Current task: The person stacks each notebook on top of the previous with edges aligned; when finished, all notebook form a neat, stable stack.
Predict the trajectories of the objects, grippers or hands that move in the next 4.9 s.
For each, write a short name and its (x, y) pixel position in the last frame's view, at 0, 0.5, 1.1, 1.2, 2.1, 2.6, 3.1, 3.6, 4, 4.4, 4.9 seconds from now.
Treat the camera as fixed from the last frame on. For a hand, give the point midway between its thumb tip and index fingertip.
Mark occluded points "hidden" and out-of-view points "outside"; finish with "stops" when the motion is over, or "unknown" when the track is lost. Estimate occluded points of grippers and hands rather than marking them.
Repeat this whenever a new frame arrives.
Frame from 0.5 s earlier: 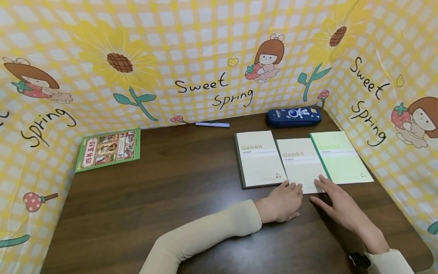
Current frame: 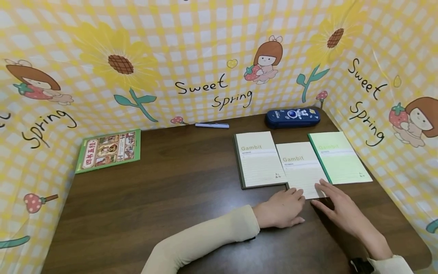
beige Gambit notebook: (303, 170) (304, 170) (304, 170) (304, 170) (308, 172) (310, 170) (313, 170) (310, 165) (299, 160) (284, 158) (268, 156)
left hand: (296, 208) (288, 194) (287, 189) (284, 188) (288, 189) (291, 186) (291, 187) (285, 185) (273, 182) (258, 179) (244, 179)
right hand: (304, 192) (321, 187) (326, 185) (325, 185) (325, 188) (331, 187) (337, 182) (331, 181) (316, 177) (299, 173) (283, 169)

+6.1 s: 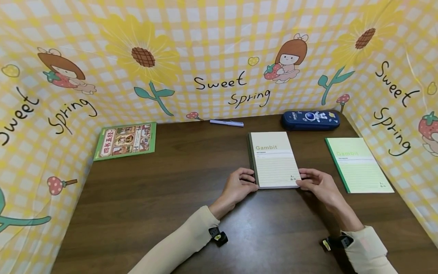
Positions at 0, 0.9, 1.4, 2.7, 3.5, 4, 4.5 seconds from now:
light green Gambit notebook: (359, 164) (359, 164) (359, 164) (359, 164) (360, 162) (355, 162) (345, 163)
left hand: (248, 179) (248, 176) (253, 174) (327, 201) (342, 201) (338, 202) (329, 204)
right hand: (288, 174) (288, 175) (295, 171) (357, 186) (363, 190) (356, 192) (346, 194)

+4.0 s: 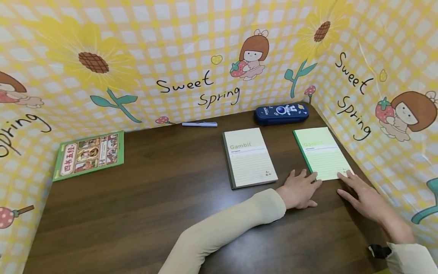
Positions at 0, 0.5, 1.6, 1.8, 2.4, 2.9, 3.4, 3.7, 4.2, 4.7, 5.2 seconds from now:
light green Gambit notebook: (323, 153) (314, 154) (310, 157) (310, 157) (311, 158) (313, 157) (315, 159) (315, 156) (303, 152) (280, 151) (261, 153)
left hand: (312, 193) (303, 195) (302, 176) (299, 173) (293, 168) (292, 167) (291, 169) (287, 170) (273, 169) (253, 170) (236, 173)
right hand: (327, 180) (319, 184) (328, 174) (330, 174) (329, 174) (333, 175) (333, 176) (332, 174) (319, 172) (296, 168) (277, 169)

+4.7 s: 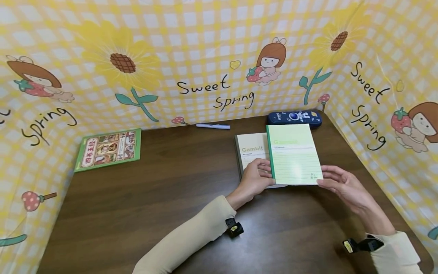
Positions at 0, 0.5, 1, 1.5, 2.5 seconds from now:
light green Gambit notebook: (294, 155) (274, 156) (265, 157) (262, 158) hidden
left hand: (265, 172) (248, 175) (239, 176) (236, 177) unknown
right hand: (308, 173) (289, 173) (280, 172) (276, 172) unknown

